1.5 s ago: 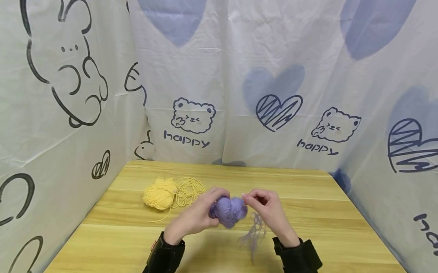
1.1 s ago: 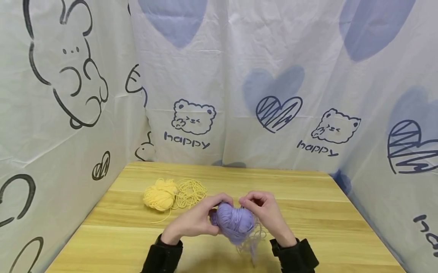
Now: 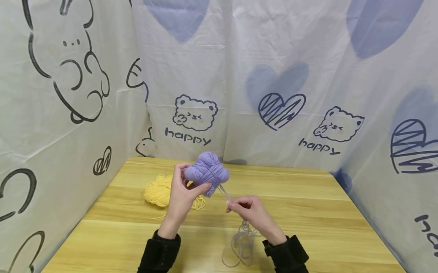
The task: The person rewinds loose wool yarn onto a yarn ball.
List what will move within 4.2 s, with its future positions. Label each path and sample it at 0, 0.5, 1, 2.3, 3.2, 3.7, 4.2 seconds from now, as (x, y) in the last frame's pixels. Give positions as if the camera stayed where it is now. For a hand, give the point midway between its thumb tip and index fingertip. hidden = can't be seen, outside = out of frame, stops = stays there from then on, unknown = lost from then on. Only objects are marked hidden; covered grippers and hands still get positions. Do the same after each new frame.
purple yarn ball: (207, 173) (211, 179) (228, 208) (219, 182) (228, 205) (237, 226) (231, 205)
left hand: (199, 176) (207, 183) (222, 207) (211, 183) (223, 205) (229, 224) (221, 204)
right hand: (227, 208) (234, 204) (242, 200) (228, 208) (241, 202) (241, 206) unknown

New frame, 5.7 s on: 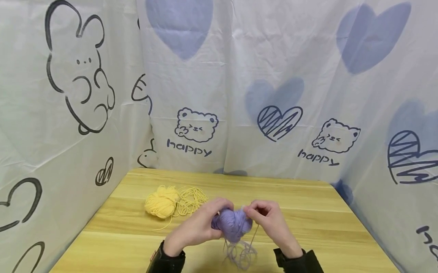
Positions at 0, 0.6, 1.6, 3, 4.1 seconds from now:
purple yarn ball: (233, 224) (236, 228) (217, 189) (240, 235) (227, 207)
left hand: (227, 225) (228, 226) (210, 190) (233, 236) (215, 210)
right hand: (244, 213) (238, 210) (232, 215) (248, 213) (240, 226)

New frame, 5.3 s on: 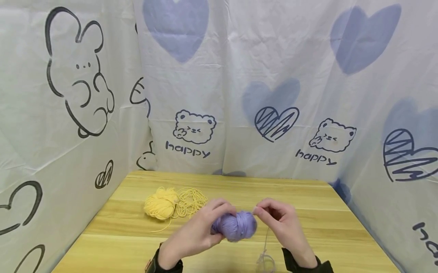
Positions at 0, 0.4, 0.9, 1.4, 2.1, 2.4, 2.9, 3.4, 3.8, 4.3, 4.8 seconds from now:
purple yarn ball: (235, 226) (239, 234) (226, 201) (218, 191) (234, 225) (238, 237) (228, 218) (212, 187) (209, 187) (223, 203) (235, 230)
left hand: (229, 226) (232, 233) (216, 206) (212, 198) (224, 225) (229, 236) (218, 221) (205, 194) (203, 194) (213, 208) (224, 228)
right hand: (254, 212) (246, 212) (239, 216) (235, 216) (251, 210) (250, 206) (240, 211) (236, 214) (236, 221) (252, 215) (257, 203)

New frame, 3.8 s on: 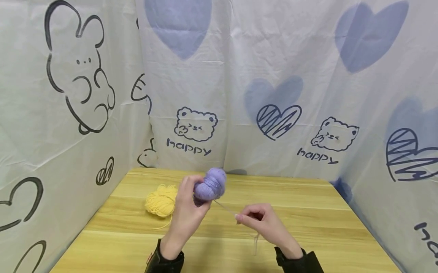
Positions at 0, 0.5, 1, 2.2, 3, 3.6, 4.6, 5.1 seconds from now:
purple yarn ball: (211, 186) (225, 202) (237, 229) (223, 201) (223, 194) (235, 223) (236, 206) (280, 201)
left hand: (205, 193) (215, 206) (225, 226) (214, 207) (214, 201) (225, 226) (223, 204) (199, 192)
right hand: (237, 220) (254, 214) (259, 202) (241, 220) (234, 216) (243, 212) (236, 205) (279, 199)

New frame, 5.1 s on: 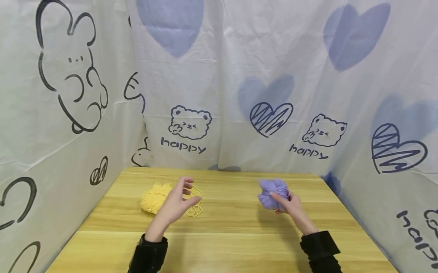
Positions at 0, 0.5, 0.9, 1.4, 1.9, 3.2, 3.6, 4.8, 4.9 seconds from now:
purple yarn ball: (274, 195) (285, 207) (287, 208) stops
yellow yarn ball: (157, 199) (157, 199) (159, 199) (170, 196) (208, 161) (240, 157) (236, 159) (214, 191) (217, 200)
left hand: (195, 189) (154, 191) (149, 200) (161, 196) (199, 164) (198, 172) (194, 170) (206, 185) (211, 192)
right hand: (272, 194) (287, 207) (293, 201) (280, 189) (237, 176) (244, 162) (243, 169) (234, 195) (233, 195)

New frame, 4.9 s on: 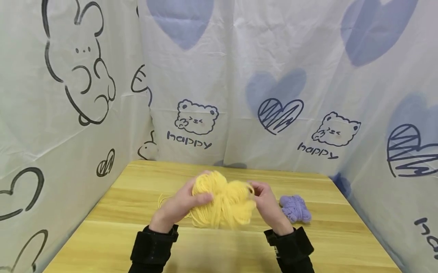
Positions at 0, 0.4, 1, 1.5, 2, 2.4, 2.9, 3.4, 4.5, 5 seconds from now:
yellow yarn ball: (222, 201) (223, 213) (223, 190) (219, 182) (227, 197) (232, 218) (224, 203) (209, 174) (228, 214) (220, 186)
left hand: (215, 191) (226, 207) (220, 188) (209, 175) (217, 186) (231, 207) (225, 197) (200, 172) (231, 204) (215, 180)
right hand: (238, 194) (239, 194) (240, 206) (229, 210) unknown

